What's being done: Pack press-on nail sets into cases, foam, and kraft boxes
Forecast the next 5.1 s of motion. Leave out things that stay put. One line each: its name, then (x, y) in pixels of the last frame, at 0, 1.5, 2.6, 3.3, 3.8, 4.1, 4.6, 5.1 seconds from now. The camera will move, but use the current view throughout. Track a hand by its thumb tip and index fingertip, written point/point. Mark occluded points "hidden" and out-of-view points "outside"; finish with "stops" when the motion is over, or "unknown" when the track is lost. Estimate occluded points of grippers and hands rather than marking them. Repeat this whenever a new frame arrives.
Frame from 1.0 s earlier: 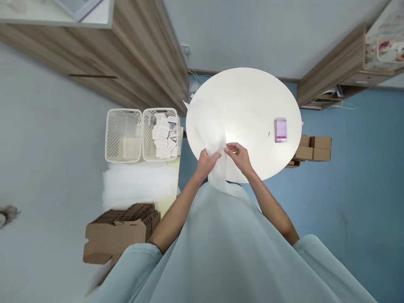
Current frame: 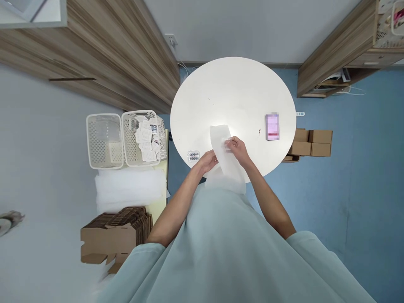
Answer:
white foam sheet: (223, 151) (226, 137) (234, 140) (218, 128) (219, 130) (219, 130) (221, 133) (221, 135)
clear press-on nail case: (194, 156) (195, 156) (223, 163) (219, 165) (220, 165) (220, 165) hidden hidden
right hand: (225, 140)/(227, 144) (240, 132)/(243, 130) (241, 168)/(240, 170) (218, 170)/(218, 174) (224, 166)/(225, 166) (224, 165)/(226, 165) stops

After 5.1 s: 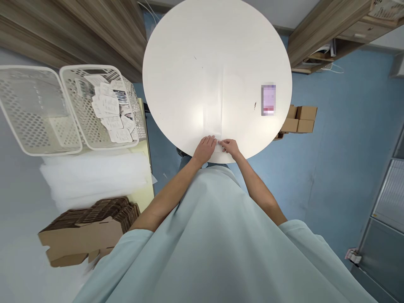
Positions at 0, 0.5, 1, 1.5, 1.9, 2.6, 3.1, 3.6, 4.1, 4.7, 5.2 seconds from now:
white foam sheet: (213, 108) (213, 107) (210, 102) (211, 102) (210, 102) (211, 111) (211, 108) (211, 127) (210, 124) (209, 122) (209, 138)
left hand: (213, 152)/(218, 140) (209, 148)/(215, 139) (207, 134)/(206, 133) (206, 130)/(205, 123) (208, 136)/(210, 125) (206, 135)/(204, 139) (205, 129)/(209, 120) (209, 153)/(209, 138) (205, 140)/(204, 143) (206, 134)/(210, 125) (211, 157)/(209, 143)
right hand: (218, 141)/(220, 144) (224, 146)/(217, 139) (218, 133)/(218, 132) (218, 129)/(214, 125) (216, 137)/(212, 128) (215, 132)/(216, 134) (215, 127)/(210, 121) (215, 150)/(212, 139) (217, 139)/(216, 138) (216, 133)/(210, 127) (214, 155)/(212, 145)

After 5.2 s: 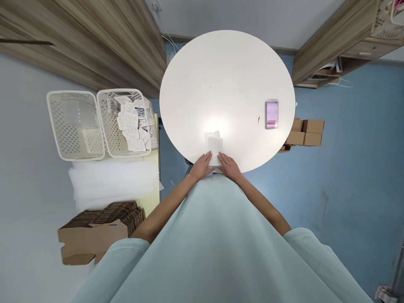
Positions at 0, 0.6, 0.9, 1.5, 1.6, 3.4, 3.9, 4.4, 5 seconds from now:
white foam sheet: (214, 150) (213, 143) (210, 143) (192, 150) (190, 150) (188, 152) stops
kraft mailer box: (93, 242) (93, 242) (93, 242) (93, 242) (93, 242) (86, 252) (91, 251) outside (55, 244)
left hand: (215, 167)/(214, 154) (211, 149)/(207, 150) (210, 150)/(206, 149) (188, 155)/(182, 145) (184, 156)/(182, 148) (117, 244)/(124, 235) (123, 241)/(127, 234) outside/(49, 296) (75, 264)/(73, 267)
right hand: (219, 165)/(217, 155) (220, 146)/(221, 144) (218, 147)/(214, 142) (192, 154)/(197, 154) (190, 154)/(195, 153) (134, 241)/(128, 232) (142, 234)/(134, 228) unknown

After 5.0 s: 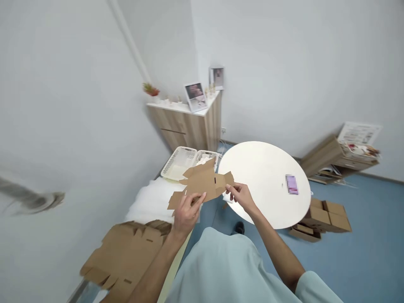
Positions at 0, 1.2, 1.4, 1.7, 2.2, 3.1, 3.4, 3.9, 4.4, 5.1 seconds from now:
kraft mailer box: (202, 183) (262, 190) stops
left hand: (195, 202)/(207, 193) (247, 201)/(252, 198) stops
right hand: (226, 184)/(227, 194) (273, 194)/(275, 189) (267, 190)/(269, 185) (261, 202)/(266, 187) (263, 206)/(266, 189) (262, 206)/(265, 189) (262, 207)/(265, 189) (262, 206)/(265, 189) (261, 206)/(265, 189) (273, 197)/(275, 191)

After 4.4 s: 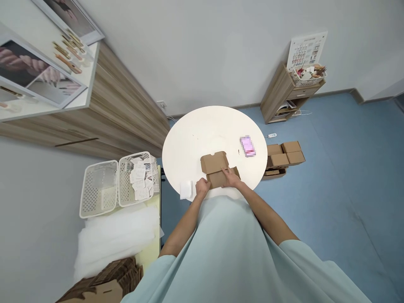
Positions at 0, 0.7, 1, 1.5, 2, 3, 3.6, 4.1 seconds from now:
white foam sheet: (186, 189) (186, 189) (186, 189) (186, 189) (186, 189) (190, 189) (210, 183) (216, 180)
left hand: (209, 184)/(208, 183) (206, 183)/(207, 181) (205, 184)/(207, 181) (205, 185)/(207, 182) (206, 186)/(207, 185) (190, 190)/(184, 188) (209, 185)/(203, 185) (214, 185)/(211, 180)
right hand: (221, 188)/(221, 167) (230, 175)/(231, 166) (238, 178)/(238, 179) (227, 178)/(229, 178) (229, 179)/(230, 180) (229, 180)/(230, 185) (214, 182)/(214, 179) (222, 182)/(220, 177)

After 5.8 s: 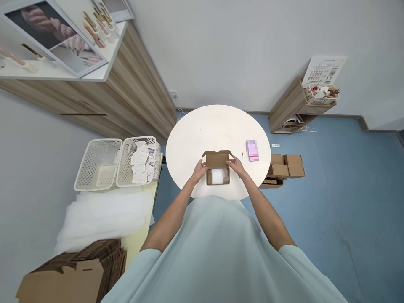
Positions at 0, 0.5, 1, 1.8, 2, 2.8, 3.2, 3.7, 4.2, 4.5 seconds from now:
kraft mailer box: (218, 168) (218, 177) (219, 178) (218, 181) (218, 181) (221, 180) (222, 179) (223, 179) (224, 182) (227, 195)
left hand: (209, 168)/(203, 158) (212, 182)/(207, 168) (207, 188)/(208, 179) (207, 192)/(209, 186) (206, 191)/(209, 185) (208, 182)/(207, 180) (210, 181)/(210, 175) (212, 180)/(211, 177) (212, 186)/(211, 181) (218, 203)/(215, 197)
right hand: (227, 161)/(230, 154) (227, 180)/(227, 168) (233, 187)/(231, 179) (231, 189)/(228, 187) (231, 189)/(229, 185) (233, 179)/(231, 181) (234, 179)/(233, 174) (234, 178)/(232, 175) (234, 183)/(232, 178) (237, 199)/(236, 192)

